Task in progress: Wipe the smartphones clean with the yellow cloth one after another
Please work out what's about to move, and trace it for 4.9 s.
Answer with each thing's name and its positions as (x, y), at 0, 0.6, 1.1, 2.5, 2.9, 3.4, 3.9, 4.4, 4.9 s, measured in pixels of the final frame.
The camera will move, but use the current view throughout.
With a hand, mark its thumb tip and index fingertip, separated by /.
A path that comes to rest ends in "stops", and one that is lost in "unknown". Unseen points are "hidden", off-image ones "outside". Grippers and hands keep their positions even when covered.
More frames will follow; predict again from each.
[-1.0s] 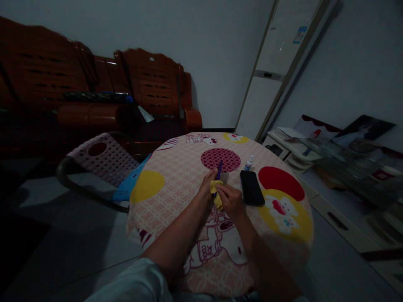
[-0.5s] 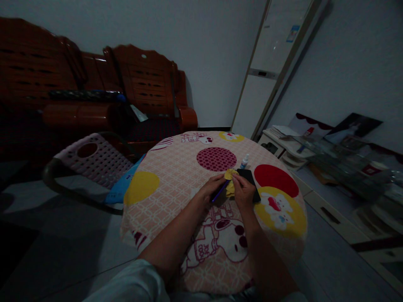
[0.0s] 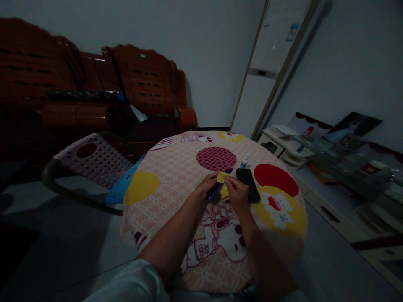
yellow cloth: (223, 185) (221, 188) (231, 183) (230, 185) (225, 191) (231, 183) (226, 189) (232, 186) (230, 185)
left hand: (226, 179)/(227, 175) (225, 180)/(227, 174) (225, 182)/(227, 172) (222, 173)/(234, 187) (221, 172)/(230, 186) (226, 176)/(233, 189) (218, 170)/(228, 179) stops
right hand: (227, 181)/(223, 177) (223, 183)/(220, 180) (235, 178)/(233, 175) (233, 179)/(230, 176) (224, 183)/(221, 182) (235, 178)/(232, 175) (227, 181)/(224, 180) (236, 179)/(233, 176) (233, 179)/(229, 176)

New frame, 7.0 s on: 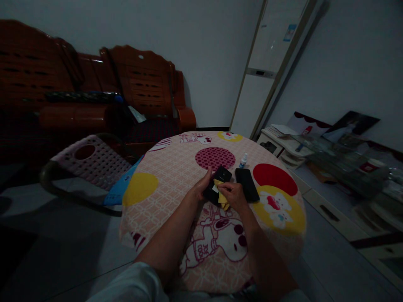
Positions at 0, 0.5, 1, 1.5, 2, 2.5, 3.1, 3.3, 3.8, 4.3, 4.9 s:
purple-edged smartphone with white sticker: (217, 185) (215, 181) (217, 180) (219, 182) (213, 179) (213, 175) (209, 174) (210, 173) (209, 174) (216, 186) (212, 181)
yellow cloth: (221, 193) (220, 194) (216, 195) (217, 195) (219, 192) (212, 197) (218, 193) (210, 197) (218, 192) (226, 187) (219, 194)
left hand: (212, 167)/(225, 177) (207, 165)/(222, 174) (209, 166)/(222, 180) (213, 169)/(226, 181) (204, 164)/(220, 172) (200, 165)/(219, 171) (196, 164)/(215, 168) (198, 164)/(216, 169) (199, 163)/(216, 169) (215, 171)/(220, 178) (208, 168)/(216, 175)
right hand: (219, 189)/(216, 188) (218, 187)/(215, 187) (214, 190)/(210, 190) (216, 188)/(212, 187) (220, 186)/(216, 185) (210, 191)/(206, 192) (218, 186)/(214, 187) (209, 191)/(205, 191) (218, 186)/(214, 185) (227, 181)/(224, 179) (217, 187)/(214, 187)

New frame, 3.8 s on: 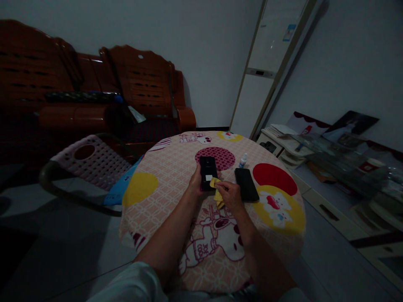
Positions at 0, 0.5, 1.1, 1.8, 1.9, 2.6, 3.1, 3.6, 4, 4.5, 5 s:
purple-edged smartphone with white sticker: (208, 174) (216, 186) (211, 181) stops
yellow cloth: (217, 191) (226, 187) (218, 193) (221, 186) (219, 187) (220, 186) (222, 185) (223, 185) (222, 186) stops
left hand: (198, 163)/(216, 169) (215, 171)/(220, 178) (208, 167)/(215, 175) (215, 171)/(219, 176) (215, 171)/(218, 176) (216, 172)/(219, 176) (217, 172)/(220, 176) (216, 172)/(220, 176) (217, 172)/(220, 177) (217, 172)/(219, 177) (213, 170)/(217, 176)
right hand: (217, 186)/(214, 185) (227, 181)/(224, 179) (217, 186)/(214, 186) (223, 181)/(221, 178) (221, 183)/(219, 179) (223, 182)/(220, 178) (224, 181)/(222, 177) (225, 180)/(223, 176) (225, 180)/(222, 177) (224, 181)/(222, 177) (222, 182)/(219, 178)

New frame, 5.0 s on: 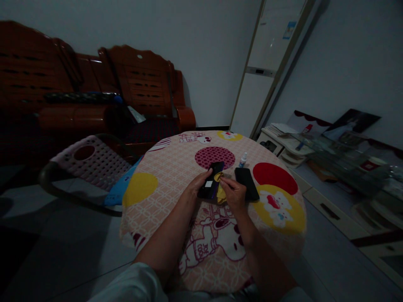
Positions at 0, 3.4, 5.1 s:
yellow cloth: (220, 188) (221, 186) (211, 189)
left hand: (213, 170)/(217, 176) (222, 175)/(223, 171) (196, 168)/(210, 170)
right hand: (222, 182)/(219, 178) (223, 181)/(219, 178) (215, 188)/(209, 184)

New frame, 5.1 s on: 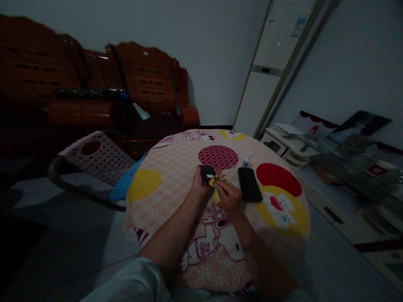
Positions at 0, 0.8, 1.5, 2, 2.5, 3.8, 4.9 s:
right hand: (219, 187)/(213, 183) (212, 190)/(206, 187) (212, 190)/(206, 187) (211, 190)/(206, 188) (215, 188)/(209, 187) (215, 188)/(208, 185) (218, 186)/(213, 182)

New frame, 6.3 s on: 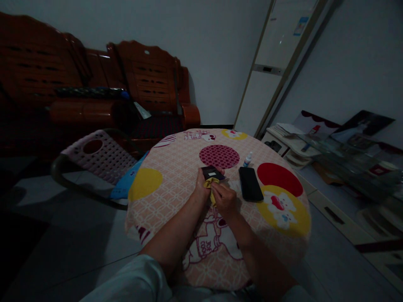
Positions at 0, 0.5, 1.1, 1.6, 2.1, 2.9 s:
purple-edged smartphone with white sticker: (213, 174) (212, 174) (207, 171) (204, 168) (215, 174) (253, 179)
yellow cloth: (212, 187) (212, 187) (211, 192) (222, 190) (220, 199) hidden
left hand: (200, 167)/(216, 166) (199, 167)/(216, 165) (195, 161)/(214, 163) (193, 159)/(208, 160) (212, 164)/(221, 169) (232, 174)/(233, 169)
right hand: (214, 188)/(208, 185) (214, 188)/(208, 185) (213, 190)/(207, 188) (223, 182)/(220, 179) (224, 181)/(223, 173) (260, 176)/(259, 173)

